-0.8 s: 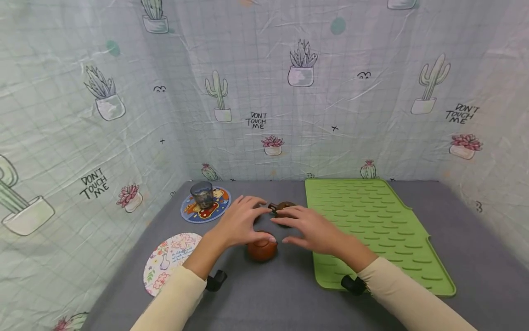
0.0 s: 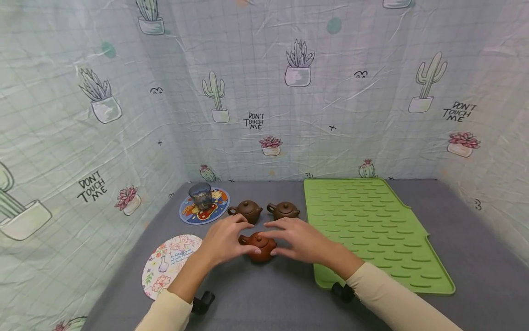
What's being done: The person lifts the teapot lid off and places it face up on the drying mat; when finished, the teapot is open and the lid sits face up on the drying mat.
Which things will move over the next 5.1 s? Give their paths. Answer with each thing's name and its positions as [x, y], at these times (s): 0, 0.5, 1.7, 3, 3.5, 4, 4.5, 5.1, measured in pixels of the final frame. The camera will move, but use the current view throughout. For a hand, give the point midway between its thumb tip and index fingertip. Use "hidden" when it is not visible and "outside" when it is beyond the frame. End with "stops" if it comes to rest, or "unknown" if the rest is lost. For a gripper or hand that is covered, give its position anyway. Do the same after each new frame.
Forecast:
red clay teapot lid: [260, 240] [260, 240] [259, 240] [264, 235] [277, 226] [296, 220] [315, 232] [323, 243]
right hand: [263, 246] [261, 253] [258, 251] [266, 236] [276, 226] [299, 224] [317, 238] [325, 249]

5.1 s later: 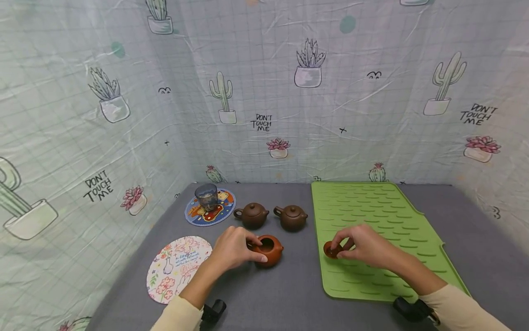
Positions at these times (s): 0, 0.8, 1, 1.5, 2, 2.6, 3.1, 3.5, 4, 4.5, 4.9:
red clay teapot lid: [332, 249] [335, 263] stops
left hand: [263, 253] [262, 253] [263, 253] [262, 253] [263, 253] [262, 253] [267, 245] [276, 226] [283, 214] stops
right hand: [334, 256] [335, 268] [336, 267] [335, 266] [337, 267] [338, 265] [335, 251] [325, 238] [309, 221] [302, 217] [298, 218]

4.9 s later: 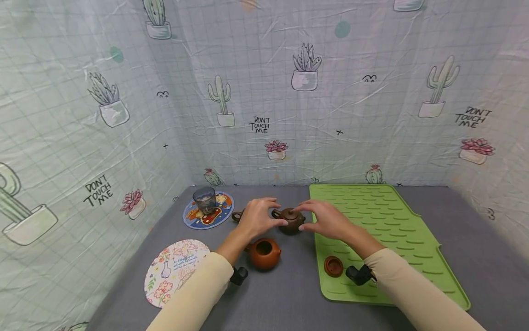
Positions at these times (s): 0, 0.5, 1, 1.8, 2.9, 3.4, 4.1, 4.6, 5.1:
dark brown teapot lid: [291, 213] [291, 213] [291, 213] [291, 214] [293, 213] [293, 211] [295, 202] [298, 197] [303, 194]
right hand: [295, 220] [290, 224] [289, 224] [289, 222] [290, 218] [291, 214] [293, 203] [299, 195] [303, 197]

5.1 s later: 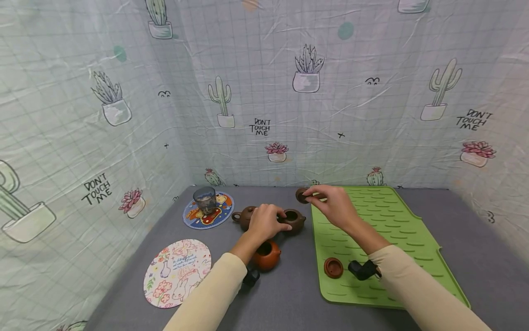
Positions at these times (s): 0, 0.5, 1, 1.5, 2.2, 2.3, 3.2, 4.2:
dark brown teapot lid: [303, 195] [312, 194] [317, 199] [320, 206] [322, 217] [322, 218] [325, 227] [327, 229]
right hand: [304, 198] [313, 199] [318, 203] [321, 210] [324, 221] [324, 222] [326, 231] [327, 231]

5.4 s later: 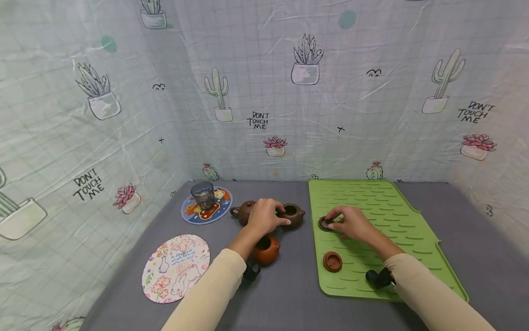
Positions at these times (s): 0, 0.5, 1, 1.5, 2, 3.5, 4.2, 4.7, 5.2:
left hand: [287, 218] [287, 219] [287, 220] [284, 214] [268, 208] [244, 217] stops
right hand: [326, 225] [326, 226] [330, 226] [324, 206] [292, 199] [251, 217] [248, 219] stops

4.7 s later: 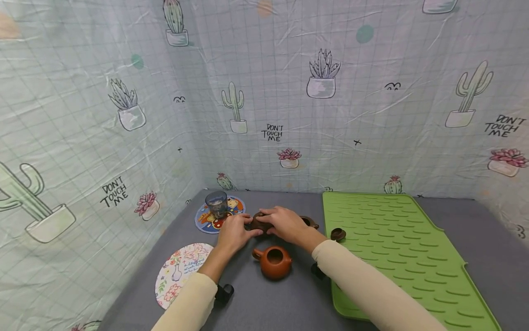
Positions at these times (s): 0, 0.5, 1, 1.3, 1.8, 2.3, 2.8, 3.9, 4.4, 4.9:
dark brown teapot lid: [262, 218] [261, 218] [261, 218] [262, 217] [261, 214] [266, 209] [270, 206] [270, 198] [275, 196] [285, 193]
right hand: [260, 227] [260, 227] [260, 227] [259, 225] [259, 219] [264, 211] [267, 205] [270, 204] [275, 201] [285, 198]

